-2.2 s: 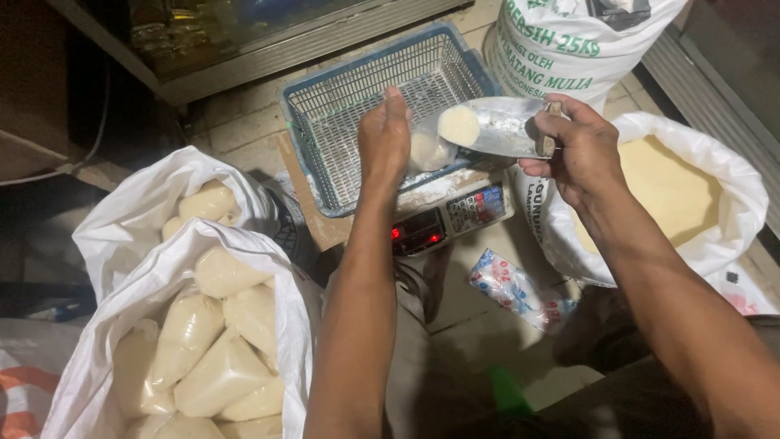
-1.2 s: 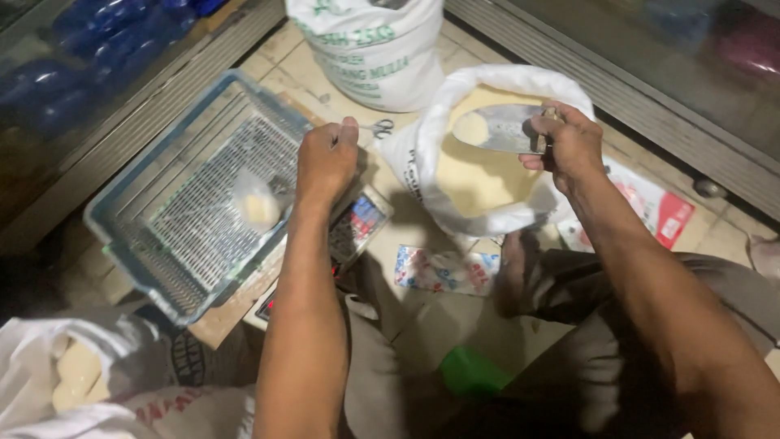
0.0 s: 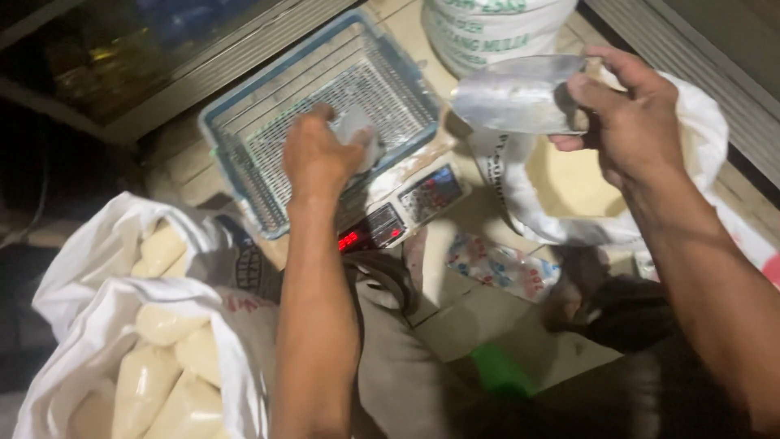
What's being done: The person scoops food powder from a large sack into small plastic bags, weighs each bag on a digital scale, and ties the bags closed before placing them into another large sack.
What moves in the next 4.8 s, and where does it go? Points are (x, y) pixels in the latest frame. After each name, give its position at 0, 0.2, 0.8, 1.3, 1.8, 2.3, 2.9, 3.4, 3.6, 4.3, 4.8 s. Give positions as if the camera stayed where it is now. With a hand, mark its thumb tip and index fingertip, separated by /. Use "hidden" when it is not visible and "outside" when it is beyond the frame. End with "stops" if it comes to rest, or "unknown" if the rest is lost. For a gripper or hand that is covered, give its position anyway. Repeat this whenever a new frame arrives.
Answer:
metal scoop: (522, 95) (433, 106) (320, 136) (326, 141) (360, 128) (371, 123) (378, 119) (456, 105) (506, 96) (659, 148) (596, 196)
small plastic bag of powder: (358, 140) (359, 139) (354, 148) (347, 155) (348, 153) (352, 152) (355, 150) (358, 142) (359, 140) (361, 144) (359, 151)
left hand: (376, 132)/(336, 119) (347, 147)/(338, 159) (331, 152)/(335, 154) (324, 140)/(336, 158) (308, 139)/(321, 149) (310, 136)/(324, 138) (314, 132)/(325, 134) (325, 129)/(339, 142) (335, 123)/(345, 145) (370, 117)/(343, 119) (361, 118)/(337, 119)
right hand: (569, 81)/(580, 50) (478, 89)/(480, 47) (360, 128)/(339, 93) (373, 128)/(355, 86) (408, 103)/(407, 69) (422, 98)/(422, 66) (429, 96)/(431, 69) (506, 93)/(507, 68) (552, 86)/(559, 65) (670, 158)/(675, 129) (597, 207)/(582, 197)

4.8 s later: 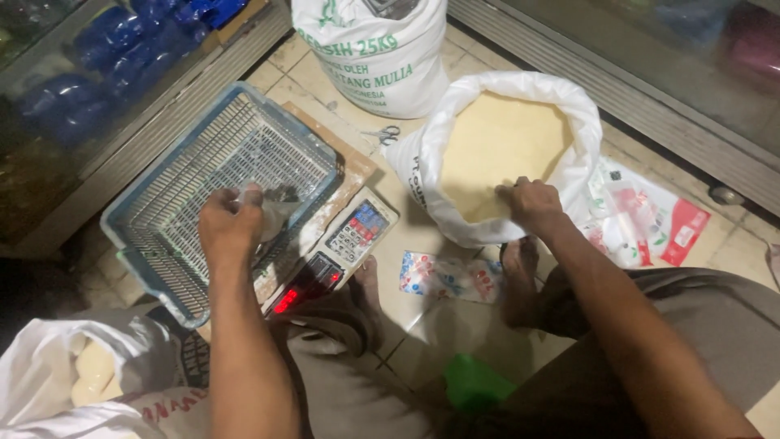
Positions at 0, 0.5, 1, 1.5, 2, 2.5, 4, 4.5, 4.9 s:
metal scoop: (507, 195) (500, 205) (489, 219) stops
small plastic bag of powder: (268, 217) (259, 217) (269, 217) (249, 227) (244, 213) (238, 214) (269, 208) (235, 205) (197, 218)
left hand: (255, 190)/(236, 194) (238, 193)/(238, 197) (250, 203)/(254, 206) (236, 209)/(242, 191) (210, 207)/(217, 203) (207, 208)/(207, 211) (280, 217)/(276, 205) (217, 186)/(223, 175) (106, 190)/(144, 193)
right hand: (513, 204)/(499, 197) (407, 165)/(399, 149) (262, 210)/(259, 207) (253, 216)/(255, 211) (245, 173)/(240, 164) (229, 161)/(222, 172) (268, 210)/(263, 205) (193, 186)/(188, 189) (226, 174)/(201, 219)

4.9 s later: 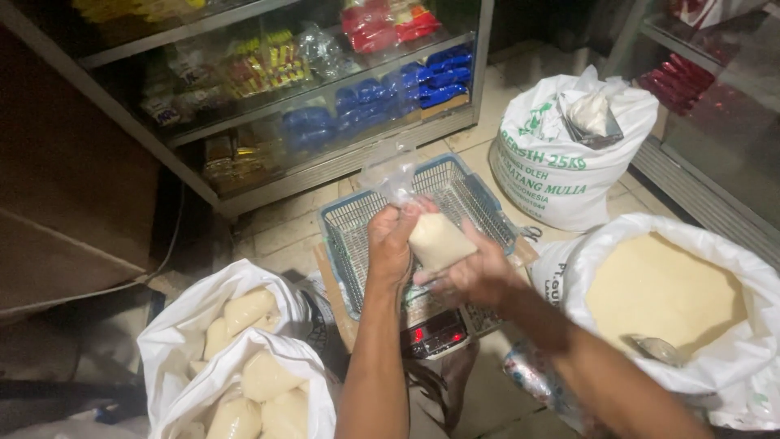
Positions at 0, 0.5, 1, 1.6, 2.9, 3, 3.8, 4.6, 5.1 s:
small plastic bag of powder: (435, 238) (421, 240) (448, 254) (478, 263) (446, 250) (447, 248) (424, 228) (427, 252) (419, 248)
left hand: (414, 198)/(426, 208) (382, 210)/(398, 209) (438, 216)/(452, 230) (481, 253)/(483, 267) (445, 250)/(441, 255) (445, 246)/(441, 248) (409, 201)/(420, 198) (415, 235)/(422, 227) (416, 241)/(420, 232)
right hand: (459, 216)/(420, 239) (426, 278)/(449, 253) (456, 281)/(474, 222) (567, 191)/(562, 213) (475, 247)/(477, 245) (468, 249)/(475, 242) (427, 210)/(420, 206) (421, 240)/(418, 234) (419, 226)/(422, 219)

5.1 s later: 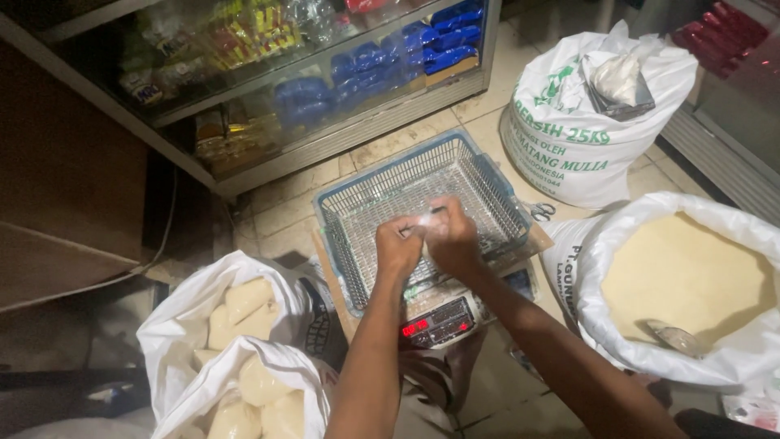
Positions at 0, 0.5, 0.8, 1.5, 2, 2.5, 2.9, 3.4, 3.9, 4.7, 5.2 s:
small plastic bag of powder: (424, 239) (430, 246) (429, 244) (436, 247) (435, 255) (429, 247) (422, 217) (428, 273) outside outside hidden
left hand: (420, 231)/(424, 221) (429, 228)/(419, 210) (429, 226)/(421, 213) (423, 224)/(432, 220) (428, 229)/(427, 233) (421, 228)/(421, 229) (402, 201)/(404, 197) (461, 353)/(435, 342) outside outside (619, 325)/(615, 312)
right hand: (423, 216)/(427, 208) (422, 230)/(442, 214) (434, 233)/(431, 222) (432, 230)/(439, 236) (415, 237)/(423, 229) (418, 244)/(409, 220) (417, 246)/(409, 189) (409, 253)/(404, 232) outside/(198, 430) (373, 397)/(359, 392) (557, 321)/(548, 312)

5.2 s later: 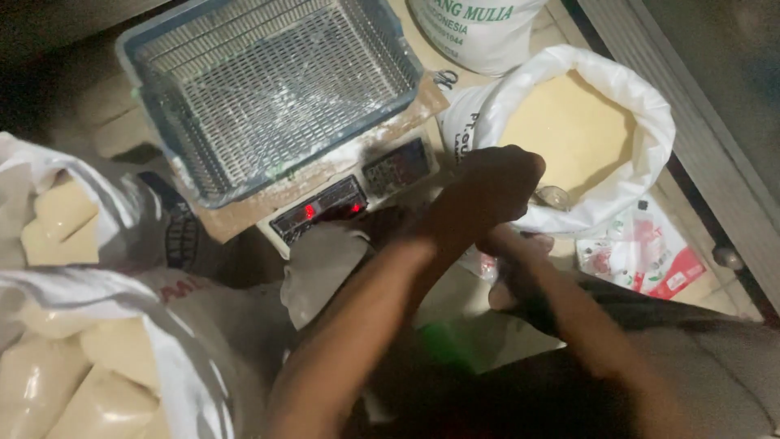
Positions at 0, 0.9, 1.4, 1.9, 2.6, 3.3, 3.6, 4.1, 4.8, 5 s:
printed pack of plastic bags: (483, 262) (430, 243) (474, 226) (459, 241) (438, 246) stops
empty clear plastic bag: hidden hidden hidden (532, 235) (671, 127) (718, 62) (739, 55) (708, 54) (665, 42) (656, 46)
left hand: (520, 200)/(517, 187) (484, 247)/(452, 214) (455, 232)/(463, 242) (451, 232)/(455, 248) (632, 92)/(632, 64) (668, 141)/(663, 94) (663, 102)/(651, 105) (663, 52)/(642, 94) (670, 74)/(642, 73) (661, 52)/(626, 50)
right hand: (461, 202)/(452, 194) (460, 258)/(455, 257) (508, 228)/(512, 231) (544, 213)/(550, 211) (720, 127)/(709, 135) (755, 34)/(737, 56) outside/(762, 52) (752, 36)/(728, 53) (696, 65)/(696, 52) (686, 61)/(685, 56)

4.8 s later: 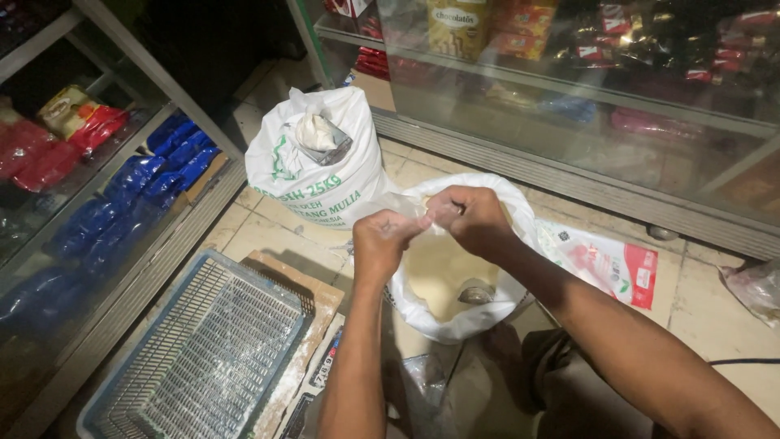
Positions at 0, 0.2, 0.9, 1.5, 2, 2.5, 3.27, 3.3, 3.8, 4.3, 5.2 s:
metal scoop: (475, 293) (475, 293) (475, 293) (475, 293) (475, 293) (475, 293) (475, 293) (475, 293) (475, 293) (465, 272) (453, 260)
empty clear plastic bag: (408, 210) (408, 211) (413, 202) (413, 216) (409, 222) (409, 216) (418, 220) (418, 224) (407, 233) (375, 232) (369, 232)
left hand: (428, 221)/(415, 228) (414, 213)/(398, 219) (389, 208)/(391, 195) (403, 196)/(406, 198) (387, 195)/(398, 207) (414, 217)/(386, 203) (419, 234)/(408, 218) (424, 238)/(412, 220) (391, 237)/(387, 214) (357, 230)/(363, 221) (360, 232)/(367, 226)
right hand: (435, 211)/(428, 206) (431, 209)/(428, 207) (432, 188)/(430, 182) (417, 198)/(411, 200) (402, 246)/(413, 211) (440, 209)/(441, 224) (445, 221)/(446, 233) (444, 220)/(446, 232) (434, 240)/(433, 225) (468, 263)/(463, 264) (450, 252)/(446, 247)

